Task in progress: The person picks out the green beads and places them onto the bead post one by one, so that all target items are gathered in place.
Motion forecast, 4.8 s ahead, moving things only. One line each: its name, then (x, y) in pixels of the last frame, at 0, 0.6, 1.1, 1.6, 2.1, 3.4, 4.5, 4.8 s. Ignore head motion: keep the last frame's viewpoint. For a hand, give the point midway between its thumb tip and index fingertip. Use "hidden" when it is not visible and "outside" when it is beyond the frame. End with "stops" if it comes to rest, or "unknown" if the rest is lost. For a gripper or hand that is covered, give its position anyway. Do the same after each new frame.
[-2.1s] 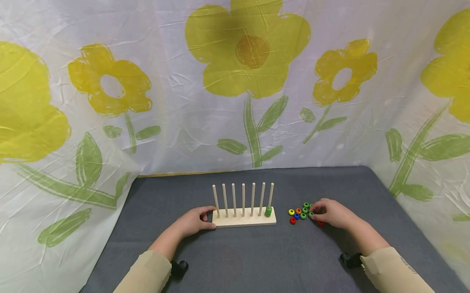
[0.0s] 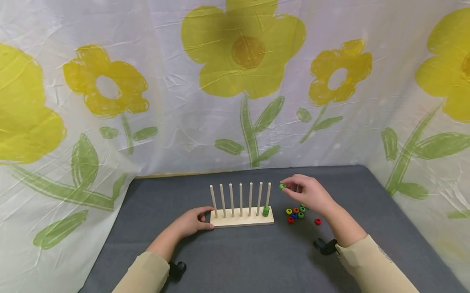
green wooden bead: (282, 186) (272, 182) (270, 182) (269, 187) (268, 193) (267, 206) stops
right hand: (276, 188) (265, 184) (264, 184) (262, 188) (262, 194) (261, 207) (286, 204) (296, 204)

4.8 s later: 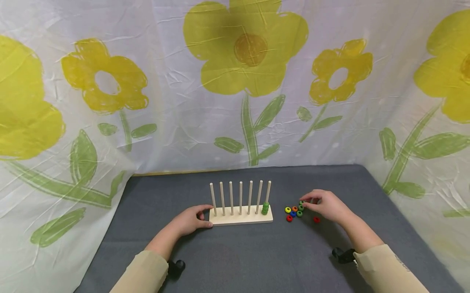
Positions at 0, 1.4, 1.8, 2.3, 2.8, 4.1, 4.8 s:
green wooden bead: hidden (308, 204) (309, 203) (307, 200) (301, 193) (271, 179) (270, 181)
right hand: (295, 202) (300, 204) (300, 204) (299, 200) (294, 194) (264, 181) (262, 183)

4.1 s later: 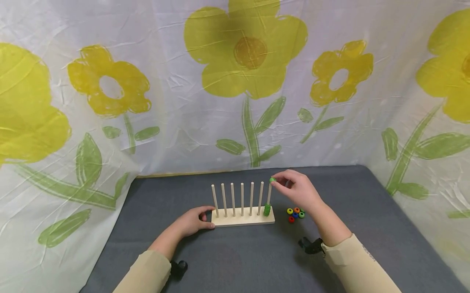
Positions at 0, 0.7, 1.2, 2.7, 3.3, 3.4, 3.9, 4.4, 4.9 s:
green wooden bead: (272, 180) (271, 182) (271, 183) (269, 198) (268, 203) stops
right hand: (265, 182) (263, 184) (263, 184) (262, 199) (263, 200) (264, 199) (279, 199) (301, 202) (301, 203)

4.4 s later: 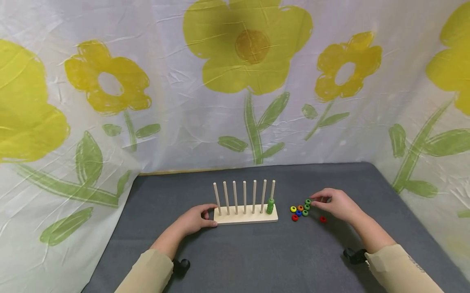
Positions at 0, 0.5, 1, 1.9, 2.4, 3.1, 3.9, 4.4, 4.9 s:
green wooden bead: (308, 201) (308, 201) (308, 201) (308, 202) (310, 199) (306, 195) (293, 190) (288, 186) (282, 179)
right hand: (304, 201) (304, 201) (301, 201) (301, 202) (303, 199) (299, 197) (286, 191) (281, 188) (276, 180)

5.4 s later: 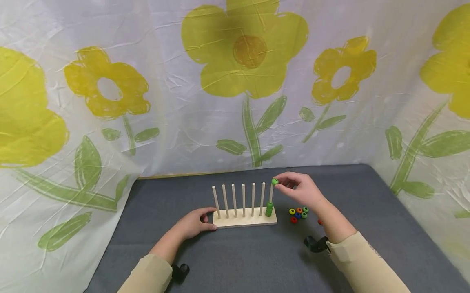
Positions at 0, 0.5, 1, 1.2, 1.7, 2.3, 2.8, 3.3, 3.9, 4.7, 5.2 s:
green wooden bead: (275, 182) (273, 181) (272, 186) (271, 188) (271, 194) (271, 200) stops
right hand: (269, 183) (267, 183) (266, 187) (266, 189) (266, 196) (265, 201) (271, 198) (288, 203) (301, 205) (297, 209) (298, 209)

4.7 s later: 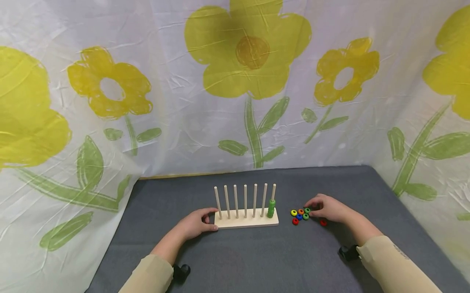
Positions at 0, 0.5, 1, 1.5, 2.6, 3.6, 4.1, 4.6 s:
green wooden bead: (307, 210) (307, 209) (309, 205) (304, 198) (287, 187) (278, 182) (276, 182) (274, 183)
right hand: (299, 210) (300, 210) (301, 205) (297, 200) (281, 189) (271, 183) (270, 183) (268, 185)

